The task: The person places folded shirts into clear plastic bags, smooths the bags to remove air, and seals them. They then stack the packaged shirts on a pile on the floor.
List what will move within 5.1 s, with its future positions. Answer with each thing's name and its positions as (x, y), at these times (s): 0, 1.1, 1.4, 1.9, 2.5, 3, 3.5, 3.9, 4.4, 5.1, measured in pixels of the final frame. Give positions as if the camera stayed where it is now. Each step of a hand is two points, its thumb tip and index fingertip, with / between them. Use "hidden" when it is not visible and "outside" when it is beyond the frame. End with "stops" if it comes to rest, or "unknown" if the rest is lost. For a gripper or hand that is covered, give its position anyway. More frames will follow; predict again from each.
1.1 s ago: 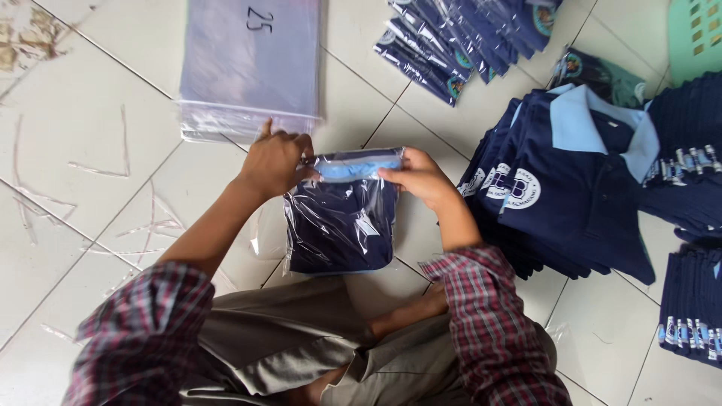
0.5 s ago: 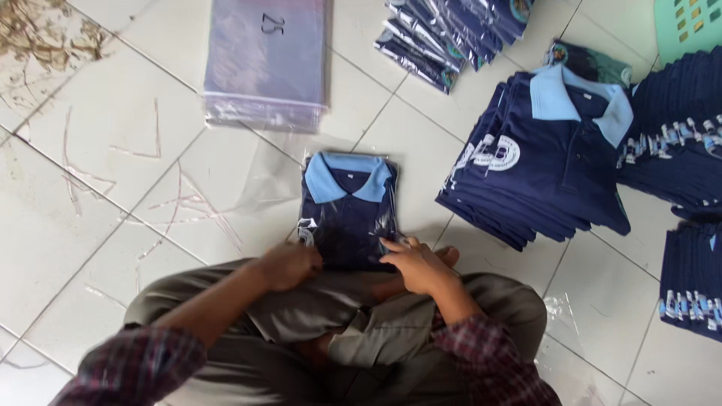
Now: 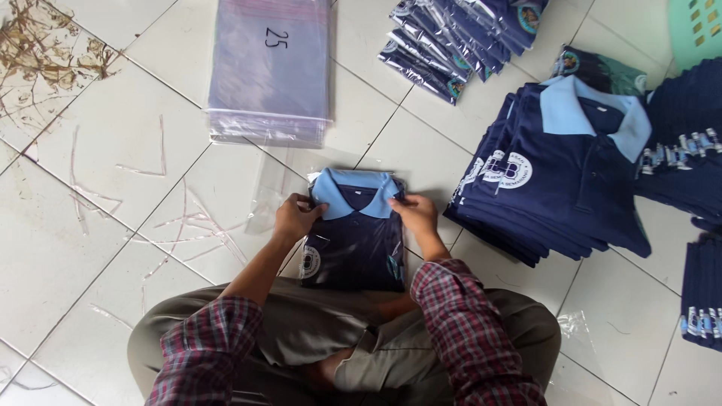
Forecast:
navy polo shirt with light blue collar in clear plastic bag: (354, 229) (354, 229) (353, 226) (352, 225) (337, 229) (332, 345) (329, 347) (330, 341) (331, 342) (347, 328)
left hand: (325, 204)/(305, 202) (326, 209)/(317, 201) (317, 210)/(309, 199) (319, 210)/(307, 201) (324, 214)/(267, 178) (279, 400)/(293, 380) (338, 319)/(327, 315) (354, 295)/(357, 279) (356, 279)/(350, 286) (360, 299)/(338, 300)
right hand: (386, 200)/(402, 196) (378, 232)/(391, 222) (396, 219)/(402, 219) (393, 242)/(400, 233) (380, 278)/(368, 265) outside (376, 313)/(377, 288) (384, 290)/(379, 284) (382, 285)/(385, 291) (388, 300)/(391, 288)

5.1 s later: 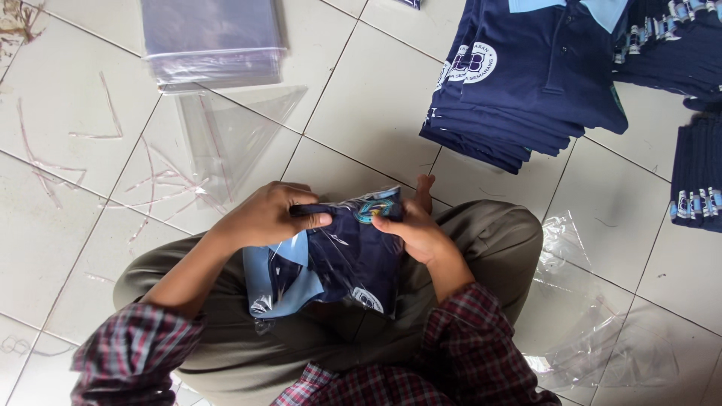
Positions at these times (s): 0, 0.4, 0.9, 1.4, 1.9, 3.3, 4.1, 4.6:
navy polo shirt with light blue collar in clear plastic bag: (327, 251) (327, 256) (332, 263) (329, 257) (321, 248) (318, 138) stops
left hand: (331, 219)/(311, 224) (323, 255)/(311, 228) (333, 249)/(337, 233) (352, 267)/(337, 234) (274, 253)/(272, 251) (308, 88)/(295, 65) (316, 114)/(300, 81) (283, 102)/(263, 77)
right hand: (367, 222)/(371, 211) (378, 233)/(414, 187) (365, 248)/(366, 225) (375, 235)/(375, 225) (375, 211)/(376, 193) (339, 161)/(384, 135) (329, 138)/(337, 110) (312, 108)/(310, 79)

